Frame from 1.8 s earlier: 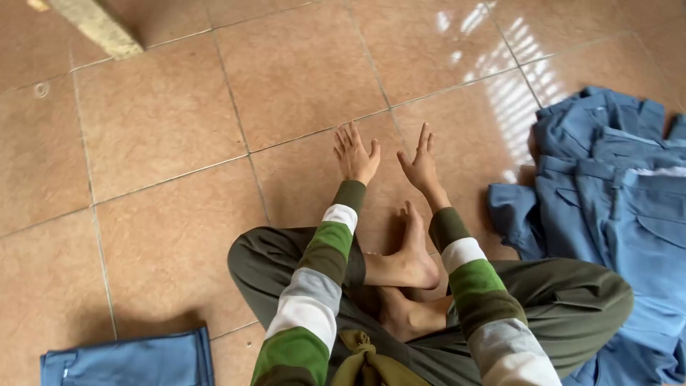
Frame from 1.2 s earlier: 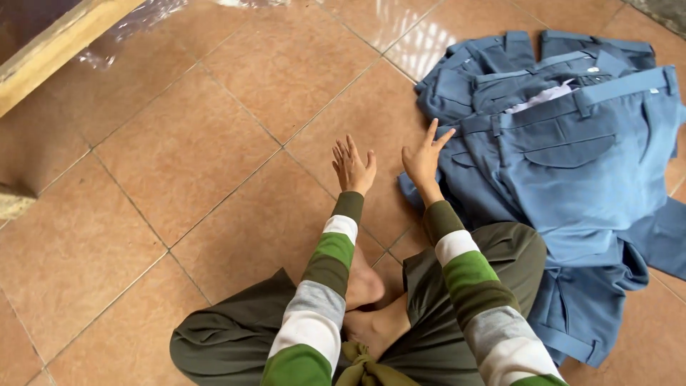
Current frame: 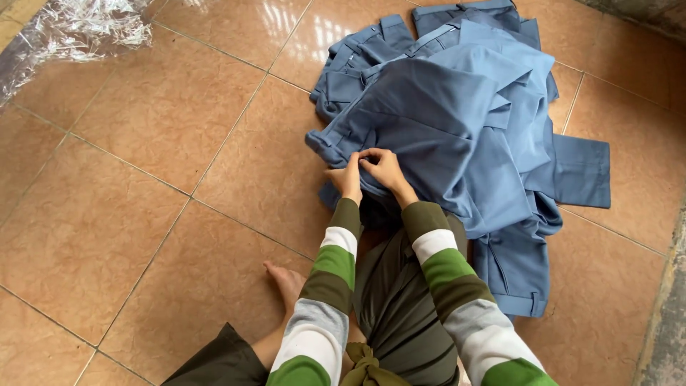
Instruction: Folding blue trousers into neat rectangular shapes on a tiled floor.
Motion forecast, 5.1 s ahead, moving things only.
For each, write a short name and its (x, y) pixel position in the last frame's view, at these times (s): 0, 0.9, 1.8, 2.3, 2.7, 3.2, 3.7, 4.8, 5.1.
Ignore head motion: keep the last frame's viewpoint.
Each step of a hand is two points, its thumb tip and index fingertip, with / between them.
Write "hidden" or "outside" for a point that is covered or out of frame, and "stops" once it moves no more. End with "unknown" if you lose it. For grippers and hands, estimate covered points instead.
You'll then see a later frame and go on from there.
blue trousers: (445, 123) (359, 162) (342, 149) (316, 151) (255, 162) (164, 216) (122, 252) (94, 317) (94, 330)
left hand: (356, 154)/(331, 163) (212, 172)/(209, 165) (344, 190)/(291, 178) (296, 194)/(280, 181) (261, 203)/(239, 189) (212, 290)/(184, 278) (186, 338)/(153, 327) (118, 363)/(89, 350) (65, 312)/(55, 312)
right hand: (362, 164)/(357, 157) (349, 174)/(362, 145) (333, 185)/(325, 182) (322, 160)/(335, 147) (300, 140)/(321, 140) (208, 150)/(219, 162) (155, 198)/(167, 195) (156, 297)/(143, 254) (156, 328)/(124, 307)

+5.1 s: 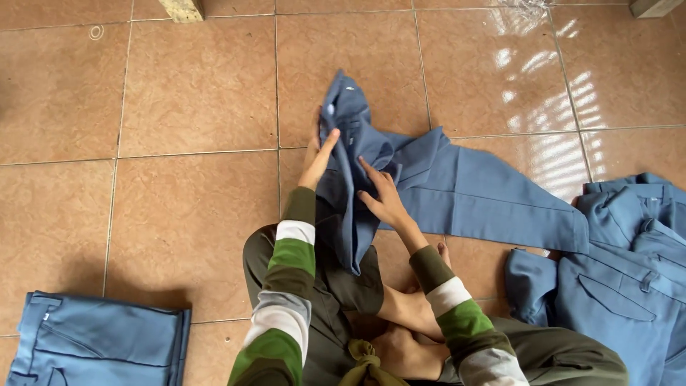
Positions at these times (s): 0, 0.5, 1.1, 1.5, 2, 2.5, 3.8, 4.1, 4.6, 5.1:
blue trousers: (402, 180) (399, 196) (411, 196) (406, 196) (414, 191) (407, 184) (373, 131) (369, 168) (375, 165) (314, 149)
left hand: (341, 122)/(321, 107) (304, 154)/(304, 153) (285, 141)/(299, 147) (369, 121)/(386, 69) (389, 115)/(395, 78) (361, 73)/(376, 45) (124, 30)/(101, 1) (258, 97)/(223, 80) (358, 183)/(322, 156) (252, 171)/(220, 147)
right hand: (358, 195)/(360, 159) (383, 170)/(383, 114) (415, 145)/(405, 136) (383, 129)/(379, 117) (409, 107)/(425, 111) (406, 147)/(412, 136) (531, 71)/(539, 82) (404, 146)/(414, 128) (426, 207)/(457, 190) (427, 204)/(447, 186)

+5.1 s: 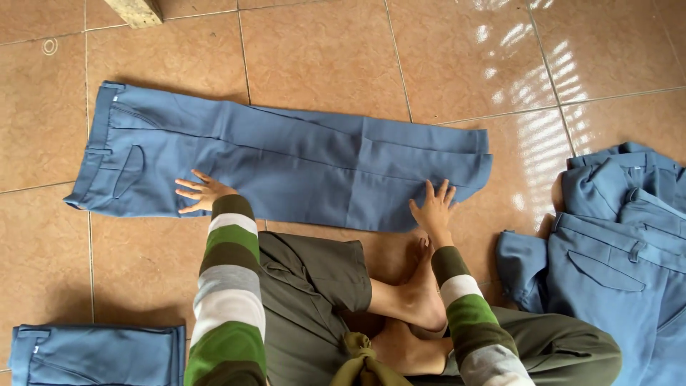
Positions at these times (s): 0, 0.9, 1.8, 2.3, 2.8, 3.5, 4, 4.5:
left hand: (229, 190)/(192, 171) (306, 183)/(285, 168) (302, 176)/(269, 167) (303, 186)/(268, 174) (300, 182)/(268, 171) (339, 196)/(330, 167) (317, 179)/(297, 161) (355, 179)/(341, 158)
right hand: (410, 202)/(429, 182) (443, 172)/(467, 168) (463, 174)/(469, 182) (452, 157)/(460, 169) (488, 185)/(507, 182) (407, 185)/(420, 164) (413, 193)/(441, 170) (393, 180)/(414, 158)

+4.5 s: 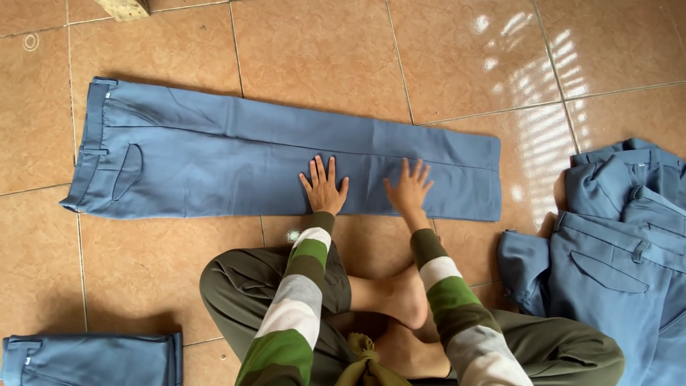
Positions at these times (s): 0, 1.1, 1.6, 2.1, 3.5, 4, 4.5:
blue trousers: (284, 159) (289, 164) (289, 164) (289, 164) (271, 164) (257, 166) (252, 162)
right hand: (385, 181)/(406, 159) (465, 168)/(488, 157) (344, 183)/(346, 157) (466, 161)/(479, 147) (425, 167)/(441, 151) (376, 175)/(394, 157) (376, 174)/(395, 157)

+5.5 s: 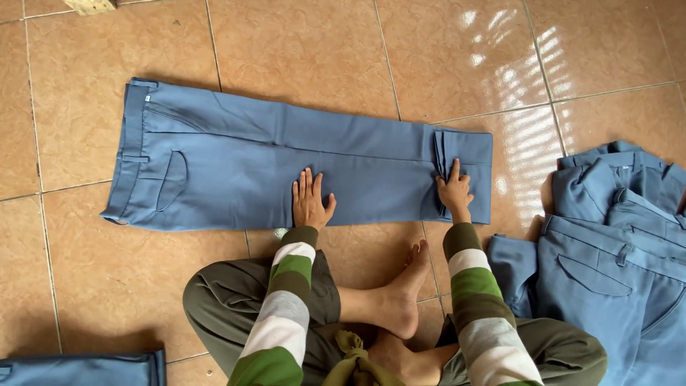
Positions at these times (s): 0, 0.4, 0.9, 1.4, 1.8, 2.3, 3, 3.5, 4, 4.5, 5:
blue trousers: (300, 164) (304, 162) (285, 162) (275, 161) (270, 160) (273, 160) (273, 160) (273, 160) (273, 160) (271, 161) (252, 158)
left hand: (331, 195)/(320, 172) (331, 193)/(321, 172) (330, 192)/(321, 173) (326, 195)/(306, 172) (301, 190)/(297, 171) (301, 190)/(297, 171) (311, 186)/(293, 170) stops
right hand: (439, 176)/(457, 160) (444, 178)/(456, 164) (359, 171)/(368, 156) (306, 169)/(317, 151) (305, 173)/(302, 153) (362, 174)/(372, 154) (380, 157)/(400, 141) (347, 175)/(358, 152) (400, 167)/(417, 152) (392, 171)/(408, 165) (344, 183)/(362, 157)

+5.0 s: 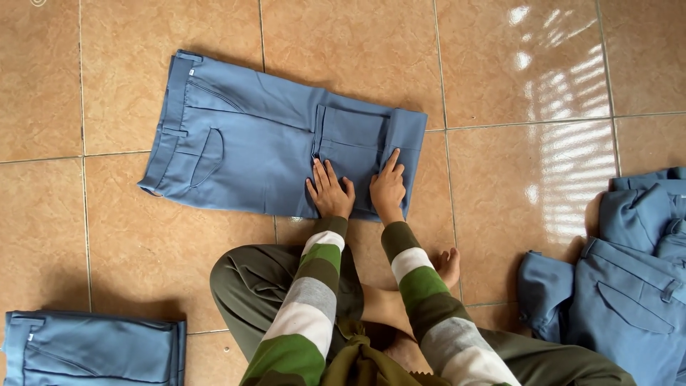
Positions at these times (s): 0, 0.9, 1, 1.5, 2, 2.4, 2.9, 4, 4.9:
blue trousers: (287, 145) (371, 161) (388, 161) (408, 170) (373, 164) (361, 158) (355, 154) (359, 156) (363, 159)
left hand: (344, 178)/(327, 160) (313, 177)/(297, 153) (315, 175)/(298, 151) (324, 182)/(311, 157) (319, 179)/(306, 159) (301, 178)/(300, 163) (298, 177)/(291, 157) (299, 166)/(288, 160) (371, 206)/(355, 173)
right hand: (379, 177)/(400, 151) (473, 178)/(491, 156) (491, 182)/(510, 160) (510, 193)/(531, 170) (389, 145)/(407, 129) (293, 162)/(311, 141) (379, 174)/(397, 153) (374, 179)/(397, 158) (365, 180)/(397, 183)

